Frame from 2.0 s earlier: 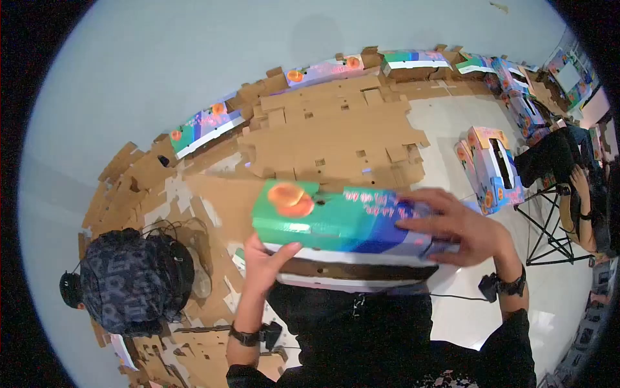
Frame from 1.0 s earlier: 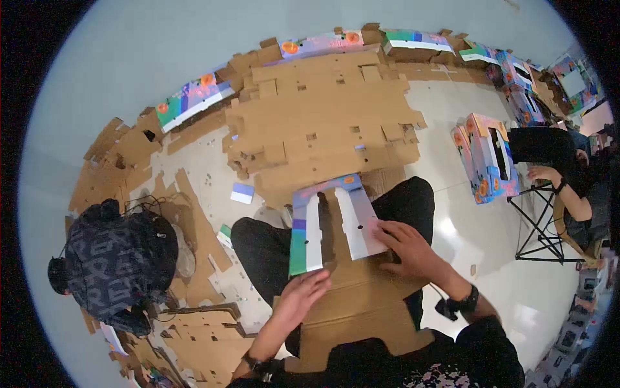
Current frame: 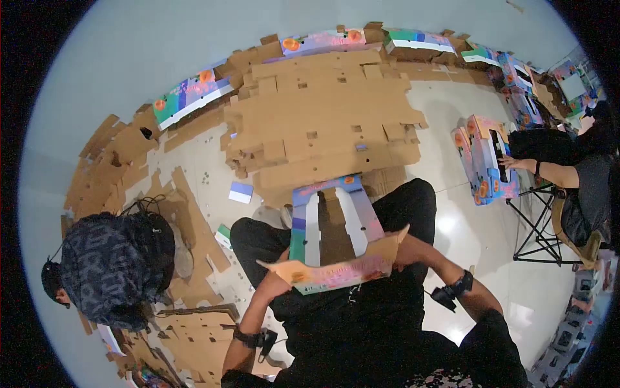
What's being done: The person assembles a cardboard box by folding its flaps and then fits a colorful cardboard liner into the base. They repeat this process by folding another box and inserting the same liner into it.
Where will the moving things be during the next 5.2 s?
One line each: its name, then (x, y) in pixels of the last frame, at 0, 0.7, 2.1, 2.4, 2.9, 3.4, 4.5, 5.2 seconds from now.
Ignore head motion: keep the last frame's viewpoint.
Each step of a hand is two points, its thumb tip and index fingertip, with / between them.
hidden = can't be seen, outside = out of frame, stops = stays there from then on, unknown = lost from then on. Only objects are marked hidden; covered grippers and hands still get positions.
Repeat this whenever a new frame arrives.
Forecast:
colorful peach-print cardboard box: (335, 235) (337, 233) (338, 235) (343, 237) (405, 147) (464, 153) (486, 156) (486, 156)
left hand: (301, 280)/(295, 248) (296, 237)/(297, 230) (296, 241)/(298, 231) (304, 254)/(303, 242) (416, 226)/(370, 191) (342, 218)/(341, 209) (269, 247)/(270, 244) (289, 252)/(287, 246)
right hand: (381, 263)/(370, 244) (375, 222)/(378, 211) (375, 226)/(374, 216) (384, 239)/(383, 225) (413, 265)/(442, 208) (462, 194)/(482, 170) (396, 158)/(411, 147) (428, 185)/(420, 199)

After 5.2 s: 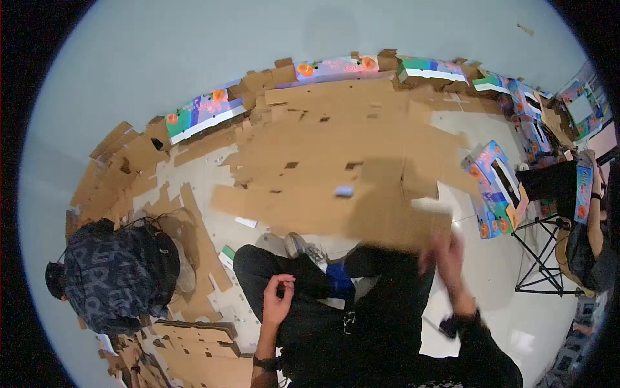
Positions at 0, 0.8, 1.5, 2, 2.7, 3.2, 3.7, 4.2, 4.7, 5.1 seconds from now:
colorful peach-print cardboard box: (334, 189) (311, 248) (336, 274) (339, 265) (339, 266) (339, 262) (340, 257) (321, 234) (326, 198) (344, 212)
left hand: (291, 284)/(290, 278) (278, 311)/(261, 289) (230, 336)/(217, 316) (307, 329)/(282, 294) (296, 336)/(311, 310) (299, 288)/(293, 270) (296, 278)/(295, 264) (278, 243)/(217, 186) (239, 223)/(251, 210) (286, 253)/(296, 236)
right hand: (432, 232)/(423, 243) (344, 323)/(351, 291) (424, 326)/(434, 296) (391, 318)/(406, 287) (380, 317)/(379, 287) (386, 281)/(389, 264) (382, 271)/(386, 260) (386, 302)/(400, 243) (373, 294)/(409, 227) (406, 254)/(396, 223)

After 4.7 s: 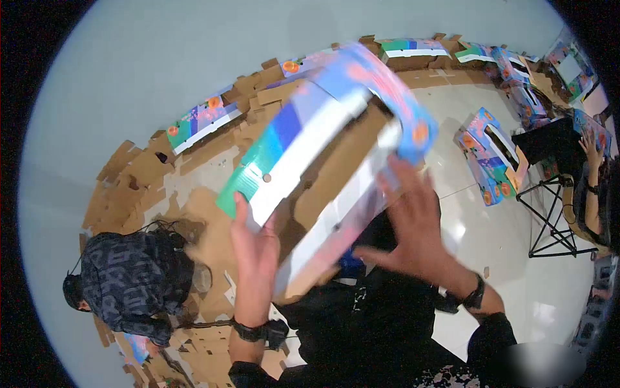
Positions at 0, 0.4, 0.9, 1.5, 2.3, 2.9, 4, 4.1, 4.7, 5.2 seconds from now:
colorful peach-print cardboard box: (320, 175) (335, 186) (342, 226) (338, 219) (331, 210) (332, 209) (498, 144) stops
colorful peach-print cardboard box: (326, 155) (326, 155) (326, 155) (326, 155) (326, 155) (326, 155) (326, 155) (326, 155) (337, 151) (341, 195)
left hand: (237, 195)/(248, 185) (281, 218)/(289, 203) (301, 308)/(284, 295) (323, 291)/(296, 267) (300, 254)/(272, 238) (303, 236)/(302, 236) (289, 268)/(282, 255) (277, 276)/(272, 268) (286, 277)/(285, 270) (330, 296)/(319, 283)
right hand: (365, 249)/(383, 174) (395, 211)/(378, 179) (409, 289)/(419, 264) (391, 276)/(404, 251) (381, 236)/(396, 208) (378, 221)/(380, 208) (503, 171)/(517, 157) (502, 169)/(517, 159) (395, 156)/(404, 148) (365, 323)/(357, 301)

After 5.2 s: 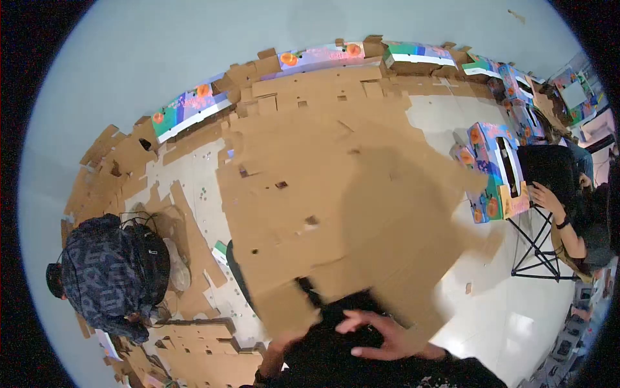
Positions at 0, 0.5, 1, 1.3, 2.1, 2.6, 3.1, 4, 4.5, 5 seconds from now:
colorful peach-print cardboard box: (334, 213) (326, 217) (327, 262) (329, 258) (331, 260) (327, 248) (334, 265) (329, 250) stops
left hand: (315, 314)/(305, 300) (314, 290)/(310, 281) (239, 357)/(236, 348) (234, 327)/(214, 307) (282, 340)/(275, 333) (312, 308)/(270, 275) (296, 334)/(313, 305) (287, 279)/(289, 267) (288, 272)/(293, 261) (292, 285)/(293, 270)
right hand: (353, 353)/(346, 331) (372, 277)/(382, 266) (434, 334)/(427, 339) (450, 297)/(457, 284) (420, 302)/(428, 283) (383, 295)/(394, 253) (390, 319)/(368, 299) (378, 267)/(384, 250) (378, 265)/(379, 253) (379, 268)/(380, 254)

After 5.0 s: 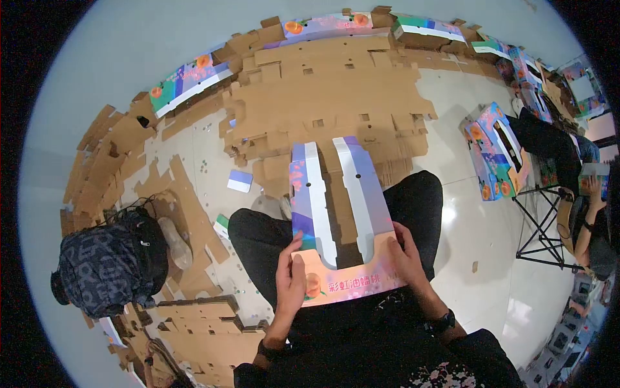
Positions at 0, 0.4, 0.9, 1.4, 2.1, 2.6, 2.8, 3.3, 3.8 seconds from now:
colorful peach-print cardboard box: (343, 221) (342, 219) (318, 199) (337, 179) (335, 217) (339, 219) (337, 224) (332, 203) (337, 196)
left hand: (300, 257)/(301, 241) (298, 248)/(295, 231) (275, 208)/(195, 140) (249, 178)/(249, 166) (310, 258)/(315, 249) (302, 305)/(280, 287) (317, 307)/(292, 282) (310, 264)/(289, 243) (303, 275)/(291, 235)
right hand: (391, 239)/(392, 224) (383, 233)/(380, 228) (402, 260)/(402, 201) (368, 259)/(388, 184) (385, 249)/(366, 225) (400, 288)/(406, 262) (390, 297)/(392, 268) (374, 261)/(374, 237) (387, 258)/(383, 232)

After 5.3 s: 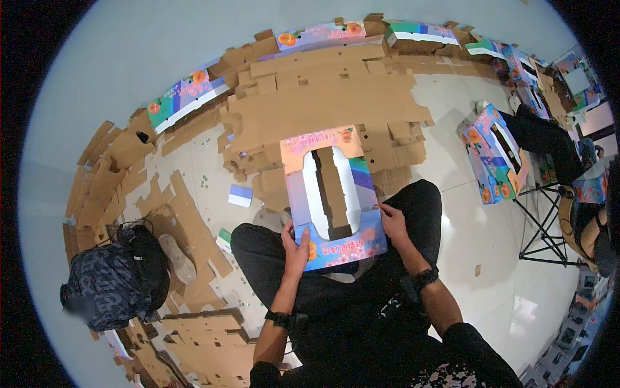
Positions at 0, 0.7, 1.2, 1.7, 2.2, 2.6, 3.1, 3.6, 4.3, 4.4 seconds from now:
colorful peach-print cardboard box: (330, 198) (329, 198) (329, 198) (334, 196) (443, 140) (499, 142) (510, 143) stops
flat brown die-cut cardboard sheet: (334, 124) (334, 124) (334, 124) (334, 124) (334, 124) (334, 124) (334, 124) (335, 144) (330, 224) (325, 224)
left hand: (306, 231)/(292, 222) (306, 231)/(292, 223) (306, 229)/(294, 223) (314, 226)/(313, 222) (451, 217)/(431, 194) (325, 240)/(327, 231) (246, 261)/(249, 255) (245, 265)/(245, 259) (332, 307)/(283, 283) (325, 300)/(282, 276)
right hand: (376, 208)/(376, 201) (370, 214)/(375, 206) (371, 210)/(375, 199) (371, 211)/(384, 194) (460, 222)/(481, 186) (506, 182)/(518, 176) (462, 148)/(474, 136) (406, 152)/(413, 151) (405, 306)/(410, 300) (394, 282)/(403, 262)

